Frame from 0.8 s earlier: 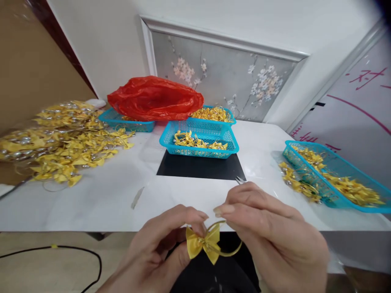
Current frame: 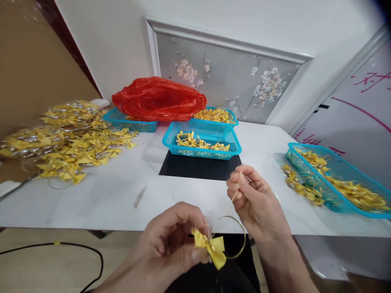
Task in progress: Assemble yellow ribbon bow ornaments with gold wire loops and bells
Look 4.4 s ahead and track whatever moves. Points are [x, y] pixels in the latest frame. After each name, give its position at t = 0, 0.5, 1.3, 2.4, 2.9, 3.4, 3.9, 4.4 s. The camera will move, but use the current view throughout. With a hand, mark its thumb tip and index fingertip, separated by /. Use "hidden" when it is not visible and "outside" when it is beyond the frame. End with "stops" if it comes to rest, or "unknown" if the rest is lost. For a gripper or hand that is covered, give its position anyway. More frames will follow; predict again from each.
yellow ribbon bow with gold loop and bell: [209, 246] [208, 238] [206, 239] [207, 253] [205, 256] [195, 260] [200, 260] [199, 262]
left hand: [208, 247]/[209, 237] [211, 246]/[213, 227] [202, 239]/[205, 251] [201, 243]/[206, 249] [207, 254]/[210, 253] [185, 252]/[194, 257] [187, 254]/[193, 255] [181, 260]/[194, 265]
right hand: [239, 175]/[241, 170] [231, 181]/[234, 176] [225, 229]/[221, 236] [224, 228]/[214, 236] [220, 244]/[195, 241] [217, 239]/[206, 249] [221, 240]/[222, 266] [226, 240]/[229, 261]

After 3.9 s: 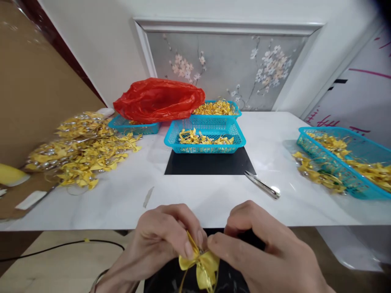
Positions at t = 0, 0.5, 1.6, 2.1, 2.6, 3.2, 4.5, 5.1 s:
yellow ribbon bow with gold loop and bell: [200, 260] [199, 261] [204, 235] [202, 225] [196, 217] [210, 219] [200, 218] [204, 223]
needle with gold thread: hidden hidden [243, 203] [266, 213] hidden hidden hidden [221, 192]
left hand: [183, 255]/[190, 256] [180, 260]/[191, 266] [202, 225]/[201, 218] [198, 215]/[197, 216] [185, 215]/[194, 215] [198, 232]/[208, 243] [210, 231]/[201, 223] [206, 222]/[210, 222]
right hand: [223, 237]/[225, 263] [229, 237]/[232, 259] [241, 212]/[237, 221] [259, 220]/[252, 227] [225, 225]/[218, 205] [212, 215]/[212, 221] [213, 218]/[198, 224] [210, 210]/[203, 220]

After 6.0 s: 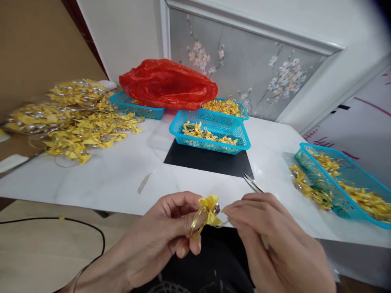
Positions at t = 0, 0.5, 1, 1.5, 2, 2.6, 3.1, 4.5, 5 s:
yellow ribbon bow with gold loop and bell: [209, 210] [209, 210] [210, 209] [210, 207] [211, 212] [208, 210] [209, 210] [209, 221] [209, 224]
right hand: [238, 216]/[226, 218] [243, 215]/[223, 210] [242, 211]/[226, 209] [239, 210]/[224, 211] [240, 210]/[222, 210] [249, 214]/[230, 212] [239, 216]/[223, 215] [229, 209]/[209, 213] [226, 210]/[207, 216]

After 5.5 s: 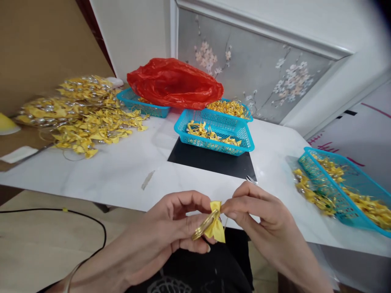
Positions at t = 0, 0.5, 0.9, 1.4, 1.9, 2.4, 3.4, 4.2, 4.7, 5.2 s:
yellow ribbon bow with gold loop and bell: [215, 221] [215, 219] [212, 209] [206, 200] [205, 199] [200, 195] [194, 195] [201, 197] [207, 202] [195, 195]
needle with gold thread: hidden hidden hidden [215, 262] [219, 270] hidden hidden hidden hidden [202, 202]
left hand: [216, 214]/[214, 213] [221, 216]/[214, 215] [216, 207]/[207, 209] [214, 201]/[202, 202] [209, 205]/[198, 192] [204, 197]/[195, 201] [194, 197]/[190, 203] [198, 202]/[193, 190] [198, 204]/[202, 199] [197, 196]/[199, 185]
right hand: [228, 206]/[217, 216] [224, 209]/[220, 214] [225, 216]/[209, 219] [215, 230]/[220, 245] [213, 236]/[214, 249] [224, 214]/[212, 217] [209, 212]/[198, 218] [211, 209]/[202, 218] [218, 203]/[212, 216] [210, 204]/[201, 208]

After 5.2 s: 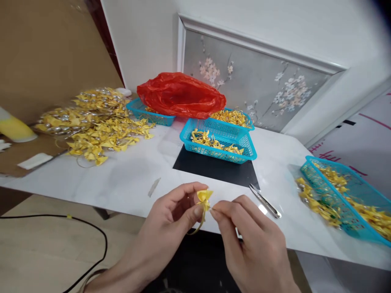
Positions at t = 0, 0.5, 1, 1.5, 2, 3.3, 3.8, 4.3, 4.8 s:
needle with gold thread: [211, 209] [209, 207] [208, 218] hidden hidden hidden hidden hidden hidden
left hand: [207, 203]/[208, 192] [199, 201]/[199, 198] [201, 199]/[200, 196] [204, 206]/[199, 207] [203, 209]/[202, 209] [206, 204]/[200, 198] [207, 203]/[202, 193] [207, 202]/[201, 194] [208, 203]/[204, 195]
right hand: [219, 211]/[211, 214] [222, 206]/[210, 207] [227, 218]/[211, 222] [249, 220]/[247, 238] unknown

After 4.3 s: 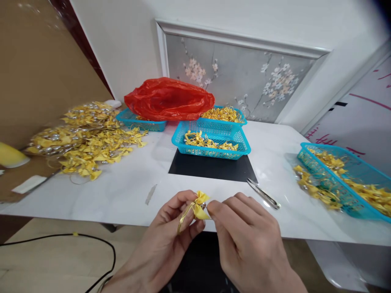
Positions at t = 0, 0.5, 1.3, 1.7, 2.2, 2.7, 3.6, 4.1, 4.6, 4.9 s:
yellow ribbon bow with gold loop and bell: [200, 207] [202, 207] [206, 216] [204, 213] [200, 206] [204, 209] [206, 209] [206, 209] [200, 207] [205, 223]
needle with gold thread: hidden hidden hidden hidden [179, 288] [197, 243] [217, 195] [216, 195] [218, 186] [218, 180]
left hand: [197, 206]/[193, 198] [198, 206]/[195, 199] [208, 215]/[201, 215] [203, 212]/[200, 207] [201, 205]/[193, 204] [203, 210]/[199, 207] [202, 212]/[203, 197] [205, 205]/[205, 213] [200, 201]/[195, 218] [204, 214]/[201, 232]
right hand: [219, 212]/[206, 212] [221, 212]/[206, 214] [210, 211]/[212, 225] [212, 213]/[205, 228] [209, 248]/[200, 276] [239, 228]/[237, 249] [222, 207]/[221, 221] [221, 208]/[218, 220] [224, 240]/[219, 233] [222, 195]/[213, 200]

